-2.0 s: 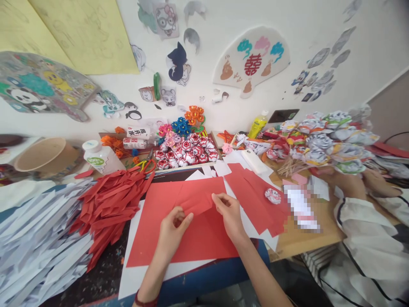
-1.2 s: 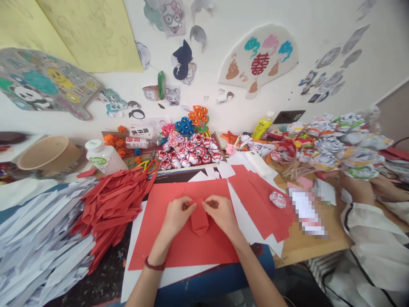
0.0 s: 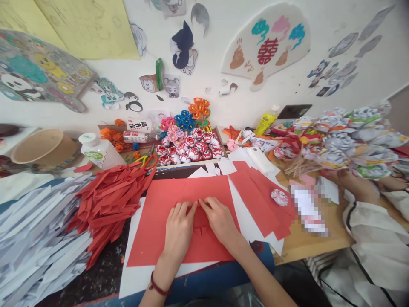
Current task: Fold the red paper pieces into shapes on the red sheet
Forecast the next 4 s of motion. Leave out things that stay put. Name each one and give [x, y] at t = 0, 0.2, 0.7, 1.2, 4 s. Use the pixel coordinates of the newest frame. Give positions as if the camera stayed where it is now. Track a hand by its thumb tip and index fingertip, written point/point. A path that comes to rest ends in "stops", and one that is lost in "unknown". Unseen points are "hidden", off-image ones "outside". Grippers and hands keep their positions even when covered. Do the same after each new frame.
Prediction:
left hand: [190, 212]/[197, 202] [188, 212]/[196, 202] [188, 214]/[196, 202] [185, 222]/[194, 207] [197, 204]/[197, 202]
right hand: [206, 206]/[199, 201] [206, 206]/[199, 203] [207, 206]/[200, 204] [211, 209]/[200, 202] [181, 276]/[184, 273]

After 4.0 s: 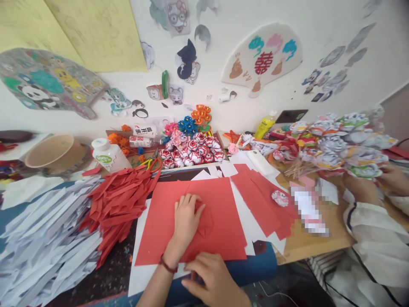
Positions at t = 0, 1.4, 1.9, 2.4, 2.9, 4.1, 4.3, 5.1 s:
small folded red paper piece: [204, 221] [203, 209] [196, 212] [199, 218] [194, 216] [203, 209] stops
right hand: [188, 272]/[191, 270] [213, 204]/[214, 205] [207, 211]/[209, 207] [205, 210]/[206, 210] [204, 214]/[205, 208] [209, 205]/[208, 202] [209, 202]/[206, 202] [213, 209]/[207, 209]

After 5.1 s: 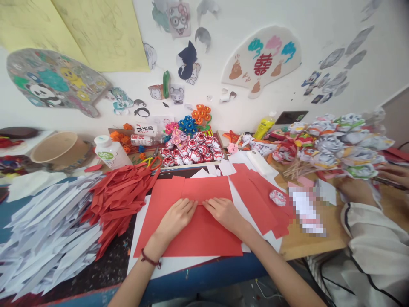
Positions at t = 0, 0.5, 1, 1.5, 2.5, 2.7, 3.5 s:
small folded red paper piece: [201, 207] [199, 208] [199, 207] [198, 206] [189, 200] [196, 204] [202, 214]
left hand: [188, 210]/[198, 204] [189, 211]/[197, 203] [189, 212]/[199, 202] [183, 210]/[196, 198] [174, 204]/[182, 199] [181, 211]/[188, 206] [192, 217]/[193, 218]
right hand: [210, 206]/[204, 207] [211, 207]/[205, 207] [213, 210]/[202, 204] [220, 208]/[204, 198] [203, 204]/[199, 205] [208, 206]/[206, 208] [213, 214]/[213, 216]

